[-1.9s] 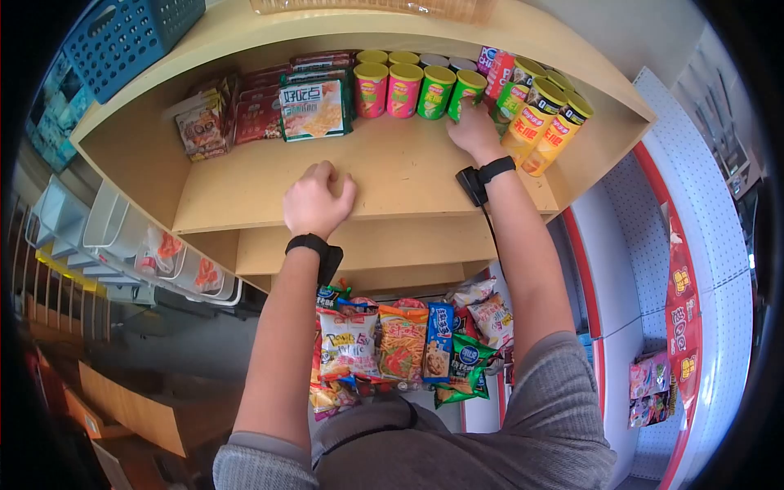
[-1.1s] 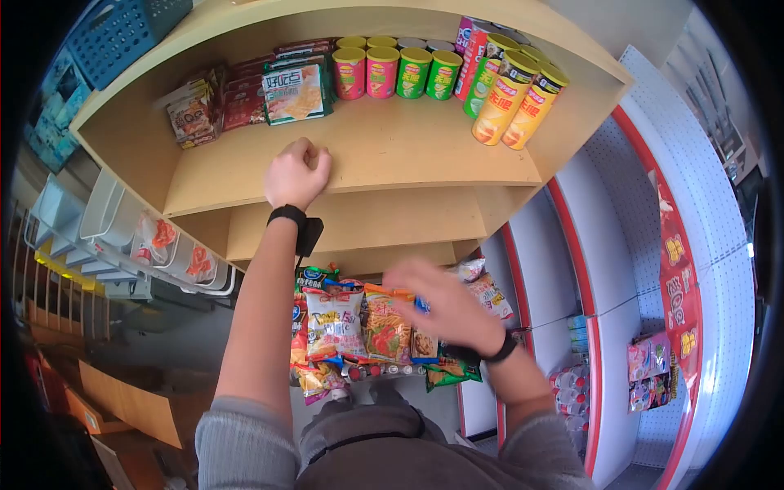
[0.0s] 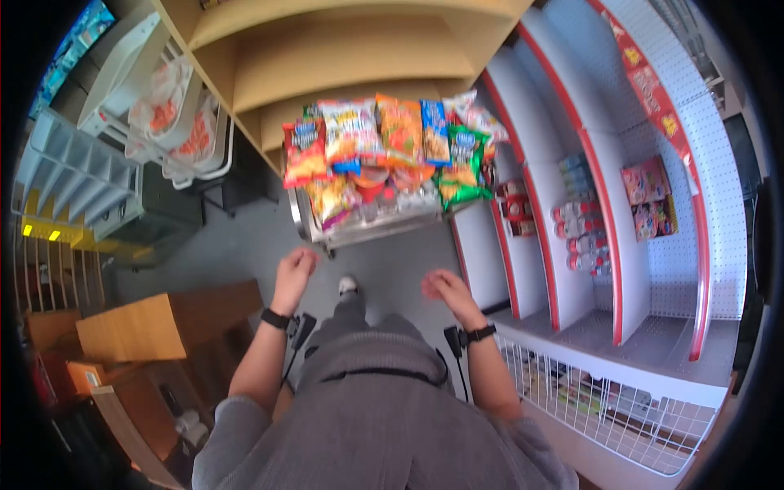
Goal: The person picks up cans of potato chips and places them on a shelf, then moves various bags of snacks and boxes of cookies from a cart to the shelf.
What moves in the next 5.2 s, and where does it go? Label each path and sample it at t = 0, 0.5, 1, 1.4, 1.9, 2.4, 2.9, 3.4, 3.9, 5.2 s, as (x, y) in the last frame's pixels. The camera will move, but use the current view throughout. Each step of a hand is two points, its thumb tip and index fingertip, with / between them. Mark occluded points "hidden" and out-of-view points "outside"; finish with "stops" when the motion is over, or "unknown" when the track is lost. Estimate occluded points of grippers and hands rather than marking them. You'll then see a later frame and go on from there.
red chip can with yellow lid: hidden hidden hidden hidden hidden (356, 202) (357, 198) (354, 217) (375, 261) (395, 264)
red chip can with yellow lid: hidden hidden hidden hidden hidden (341, 203) (350, 198) (344, 209) (366, 249) (382, 271)
left hand: (310, 254)/(317, 263) (394, 332)/(401, 336) (384, 319)/(389, 322) (383, 323)/(390, 326) (380, 271)/(384, 270) (366, 259)/(365, 259) (366, 264)/(362, 264) (367, 262)/(363, 262) (370, 260)/(363, 250) (374, 274)/(386, 262)
right hand: (433, 277)/(426, 278) (445, 330)/(439, 332) (447, 337)/(441, 338) (441, 329)/(436, 331) (394, 261)/(399, 255) (355, 206)/(356, 189) (346, 195)/(349, 186) (345, 213)/(349, 198) (373, 254)/(364, 238) (392, 265)/(396, 249)

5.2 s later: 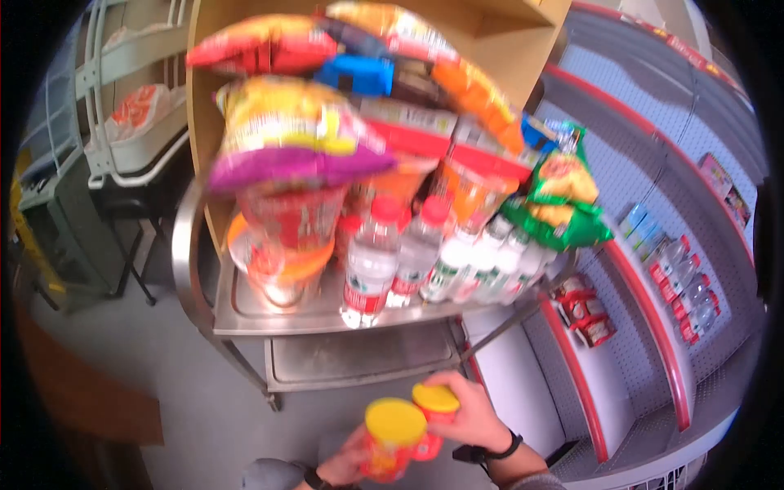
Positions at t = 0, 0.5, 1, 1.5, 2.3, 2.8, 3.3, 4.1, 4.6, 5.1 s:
red chip can with yellow lid: (430, 421) hidden hidden hidden outside outside stops
red chip can with yellow lid: (391, 440) (309, 462) hidden hidden hidden hidden hidden hidden hidden hidden
left hand: (373, 447)/(397, 419) (122, 408)/(370, 449) unknown

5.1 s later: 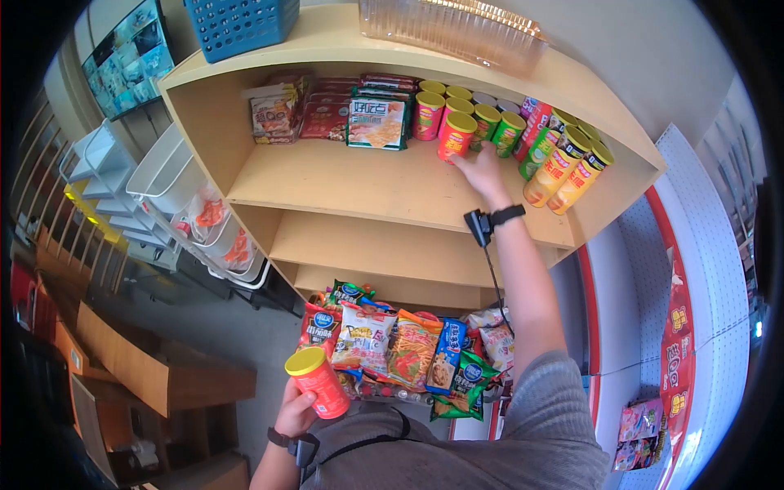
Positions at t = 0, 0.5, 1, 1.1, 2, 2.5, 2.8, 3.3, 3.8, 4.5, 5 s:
red chip can with yellow lid: (317, 382) (413, 304) (500, 161) (495, 161) (483, 144) stops
left hand: (310, 393)/(315, 361) (430, 330)/(392, 279) (416, 352)/(411, 316) (398, 356)/(395, 324) (323, 371)/(326, 368) (319, 377)/(321, 373) (307, 377)/(311, 379) (286, 392)/(293, 391) (284, 421)/(289, 424) (336, 475)/(342, 478) (294, 430)/(300, 434)
right hand: (450, 156)/(473, 141) (413, 340)/(426, 266) (493, 157)/(513, 145) (489, 155)/(505, 144) (475, 148)/(500, 129) (471, 150)/(501, 130) (473, 165)/(507, 144) (384, 420)/(392, 410) (394, 471)/(392, 467) (429, 480)/(425, 479) (411, 463)/(407, 460)

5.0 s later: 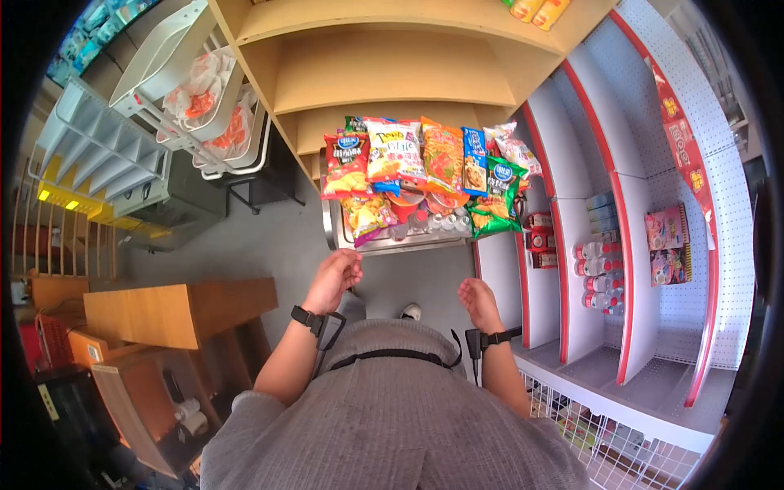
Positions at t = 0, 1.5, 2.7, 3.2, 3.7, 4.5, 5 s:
white Powers snack bag: (394, 151) (394, 151) (394, 151) (391, 150) (385, 146) (314, 111) (311, 41)
left hand: (350, 256)/(357, 259) (338, 172)/(330, 179) (331, 163)/(325, 170) (333, 165)/(332, 170) (316, 161)/(317, 170) (261, 138)/(266, 132) (228, 240)/(236, 240)
right hand: (473, 281)/(468, 280) (407, 143)/(422, 140) (408, 147)/(429, 143) (410, 150)/(420, 148) (409, 147)/(413, 149) (315, 102)/(324, 96) (302, 43)/(310, 34)

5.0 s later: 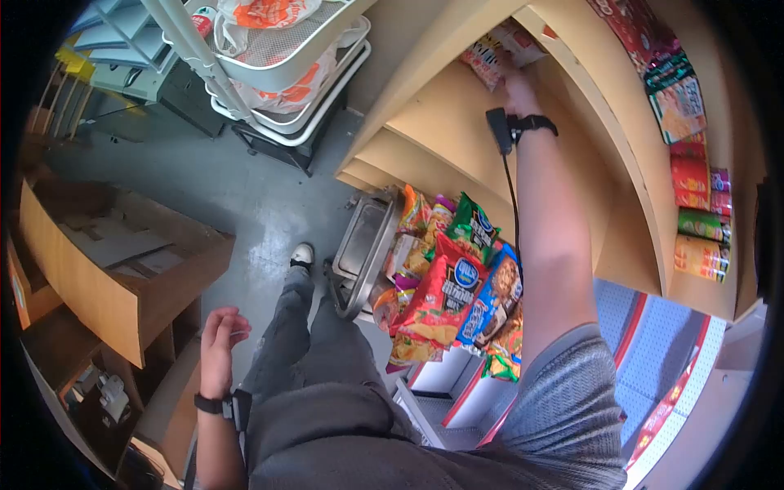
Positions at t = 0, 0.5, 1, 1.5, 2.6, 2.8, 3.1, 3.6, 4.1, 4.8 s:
white Powers snack bag: (500, 51) (510, 33) (504, 36) (474, 42) stops
white Powers snack bag: (566, 294) (566, 294) (566, 294) (566, 294) (566, 294) (566, 294) (560, 293) (549, 287) (578, 291) (529, 401)
left hand: (227, 316)/(237, 313) (235, 332)/(242, 330) (234, 333)/(243, 330) (241, 317)/(250, 317) (505, 418)/(503, 414) (510, 419)/(506, 416) (500, 420)/(500, 417) (479, 418)/(481, 414) (484, 418)/(485, 414) (523, 441)/(521, 403)
right hand: (496, 50)/(507, 42) (503, 18)/(530, 15) (481, 37)/(506, 25) (499, 89)/(515, 72) (558, 408)/(561, 403) (597, 360)/(599, 354) (574, 303)/(578, 290) (562, 299)/(566, 288) (590, 306)/(596, 297) (542, 420)/(548, 401)

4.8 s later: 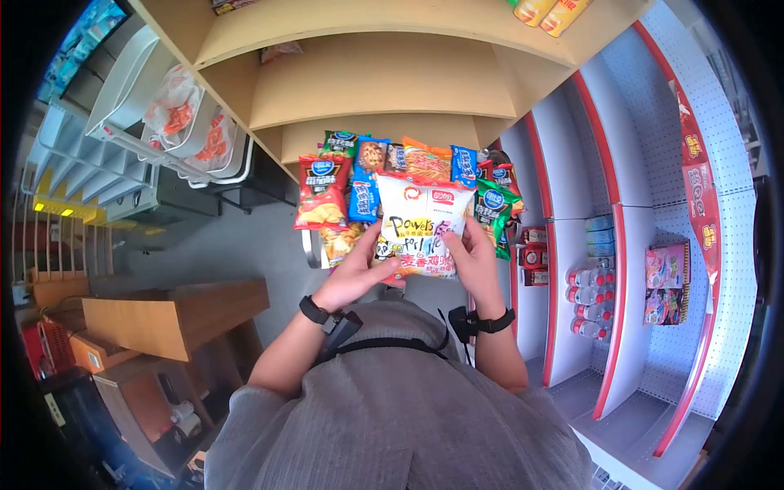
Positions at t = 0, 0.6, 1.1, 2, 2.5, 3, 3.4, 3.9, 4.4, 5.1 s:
white Powers snack bag: (421, 227) (330, 255) (298, 260) (279, 81) (277, 59) (270, 63) (277, 61) stops
left hand: (394, 254)/(390, 224) (312, 278)/(316, 252) (278, 285)/(285, 257) (210, 280)/(226, 272) (230, 304)/(240, 296) (227, 295)/(238, 289) (227, 286)/(238, 281) (271, 277)/(283, 279) (288, 280)/(299, 283) (291, 233)/(293, 231)
right hand: (442, 237)/(442, 216) (332, 293)/(347, 228) (294, 292)/(330, 225) (288, 91)/(287, 67) (280, 66)/(285, 44) (283, 70)/(287, 43) (337, 132)/(338, 111) (372, 293)/(372, 283) (389, 307)/(391, 301) (478, 222)/(475, 218)

